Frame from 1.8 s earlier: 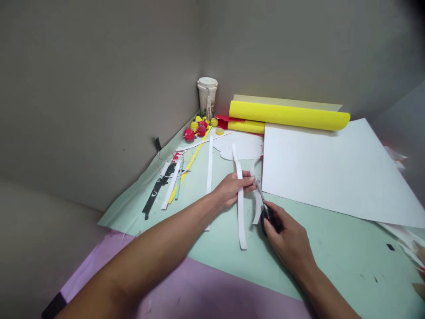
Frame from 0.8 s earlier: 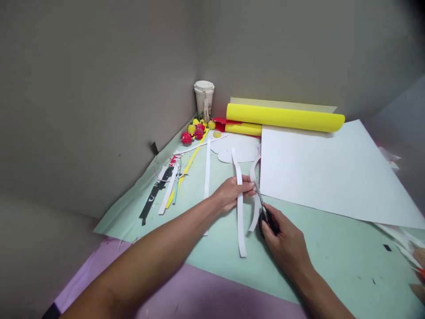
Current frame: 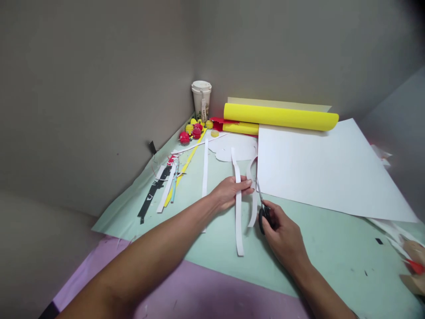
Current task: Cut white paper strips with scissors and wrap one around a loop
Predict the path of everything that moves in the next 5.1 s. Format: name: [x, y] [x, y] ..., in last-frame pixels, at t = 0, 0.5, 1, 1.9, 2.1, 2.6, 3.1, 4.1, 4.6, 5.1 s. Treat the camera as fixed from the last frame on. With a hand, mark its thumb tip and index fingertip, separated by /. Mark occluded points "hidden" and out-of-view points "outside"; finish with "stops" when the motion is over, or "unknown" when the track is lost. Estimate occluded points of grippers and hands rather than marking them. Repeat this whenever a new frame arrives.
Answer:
white paper strip: [254, 192] [252, 192] [253, 191] [245, 178] [246, 178] [249, 186] [250, 187] [252, 191] stops

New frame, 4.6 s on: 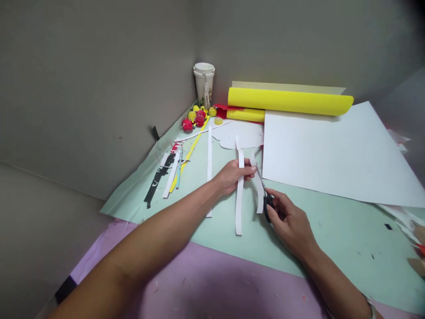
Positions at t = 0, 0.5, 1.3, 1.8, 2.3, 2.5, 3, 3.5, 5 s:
black-handled scissors: [267, 197] [268, 196] [282, 185] [265, 192] [267, 192] [275, 184] [251, 209] [248, 213] [249, 220]
white paper strip: [257, 178] [258, 178] [252, 168] [249, 171] [244, 169] [244, 170] [245, 170] [243, 169] [240, 174]
left hand: [259, 170]/[254, 168] [260, 171]/[255, 168] [255, 169]/[250, 169] [253, 171]/[252, 168] [241, 162]/[248, 160] [244, 165]/[249, 161] [245, 168]/[249, 162] [245, 166]/[249, 162] [243, 165]/[244, 158]
right hand: [268, 207]/[265, 191] [269, 207]/[265, 191] [268, 201]/[283, 178] [261, 204]/[263, 183] [264, 201]/[267, 183] [267, 199]/[276, 179] [252, 222]/[251, 192] [251, 232]/[246, 202] [252, 231]/[245, 205]

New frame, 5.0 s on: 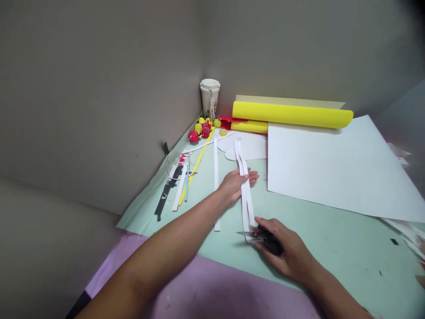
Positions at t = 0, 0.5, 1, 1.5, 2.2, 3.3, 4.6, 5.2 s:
black-handled scissors: [259, 235] [257, 241] [257, 241] [277, 224] [295, 211] [294, 183] [288, 190] [288, 190]
white paper strip: [248, 188] [249, 189] [249, 191] [250, 192] [251, 193] [250, 195] [252, 199] [252, 195]
left hand: [251, 178]/[251, 171] [251, 178]/[252, 168] [252, 178]/[253, 167] [253, 179]/[254, 168] [253, 179]/[255, 168] [252, 180]/[255, 169] [255, 175]/[259, 170] [258, 174]/[264, 171]
right hand: [262, 245]/[255, 220] [262, 247]/[251, 228] [261, 247]/[251, 228] [273, 233]/[265, 212] [286, 195]/[272, 201] [283, 182]/[295, 176] [248, 197]/[259, 210] [248, 197]/[260, 211]

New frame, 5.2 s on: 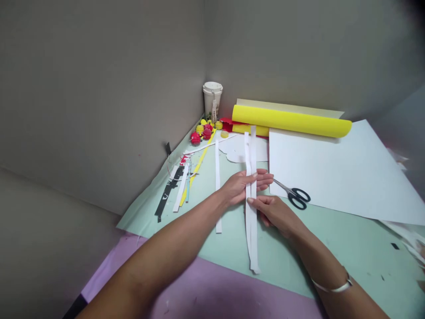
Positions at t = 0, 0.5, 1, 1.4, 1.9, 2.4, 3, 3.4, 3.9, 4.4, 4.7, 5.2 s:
white paper strip with red back: [248, 198] [246, 212] [251, 221] [248, 225] [246, 231] [246, 232] [247, 229] [249, 229] [249, 229] [248, 229] [251, 228] [251, 234]
white paper strip: [254, 197] [252, 210] [256, 219] [255, 222] [255, 228] [252, 230] [254, 228] [256, 228] [256, 228] [255, 228] [257, 228] [259, 233]
left hand: [260, 176]/[265, 173] [253, 169]/[257, 165] [249, 167]/[254, 164] [252, 169]/[256, 165] [243, 162]/[255, 164] [253, 173]/[256, 166] [256, 176]/[258, 169] [251, 169]/[253, 166] [251, 170]/[253, 167] [250, 169]/[253, 166] [246, 165]/[248, 165] [222, 164]/[217, 160]
right hand: [250, 199]/[262, 213] [246, 206]/[261, 219] [249, 199]/[262, 215] [252, 193]/[259, 213] [252, 193]/[250, 214] [250, 195]/[256, 215] stops

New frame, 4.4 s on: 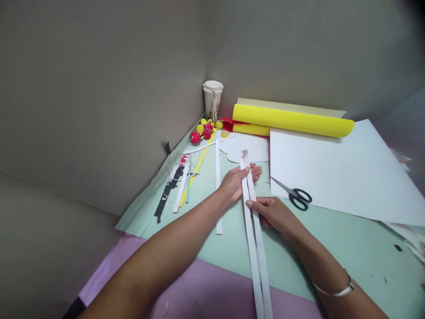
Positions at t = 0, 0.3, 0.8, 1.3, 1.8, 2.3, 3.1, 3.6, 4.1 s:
white paper strip with red back: [250, 230] [252, 230] [253, 237] [252, 237] [256, 229] [253, 181] [255, 192] stops
white paper strip: [258, 230] [260, 229] [261, 234] [261, 233] [266, 226] [247, 176] [248, 187] stops
white paper strip: [218, 181] [218, 181] [218, 181] [217, 185] [234, 181] [229, 178] [242, 187] [237, 173] [234, 171]
left hand: [252, 169]/[254, 166] [247, 165]/[249, 165] [223, 164]/[218, 160] [222, 173]/[216, 171] [231, 159]/[227, 163] [233, 160]/[230, 162] [247, 167]/[242, 171] [240, 159]/[236, 163] [234, 155]/[231, 160]
right hand: [249, 202]/[258, 216] [248, 204]/[256, 216] [249, 202]/[258, 215] [249, 201]/[258, 214] [254, 196]/[263, 209] [250, 164]/[253, 167] [243, 183]/[243, 191] [241, 186]/[241, 188] [240, 192]/[238, 193]

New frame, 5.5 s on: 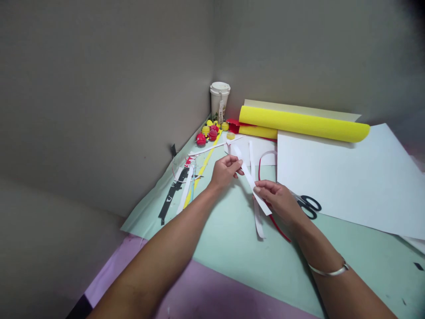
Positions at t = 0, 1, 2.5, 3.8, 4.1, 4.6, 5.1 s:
black-handled scissors: [302, 202] [302, 202] [302, 202] [303, 202] [300, 200] [290, 194] [279, 203]
white paper strip: [250, 178] [249, 172] [247, 171] [248, 174] [248, 175] [255, 181] [263, 191]
left hand: [245, 161]/[241, 164] [243, 162]/[238, 165] [242, 162]/[239, 163] [241, 166]/[240, 166] [243, 166]/[240, 167] [248, 169]/[246, 170] [259, 179]/[258, 180]
right hand: [255, 188]/[251, 187] [269, 197]/[265, 194] [272, 199]/[266, 200] [307, 201]/[303, 192] [304, 206]/[300, 194] [293, 199]/[291, 188] [279, 207]/[273, 196]

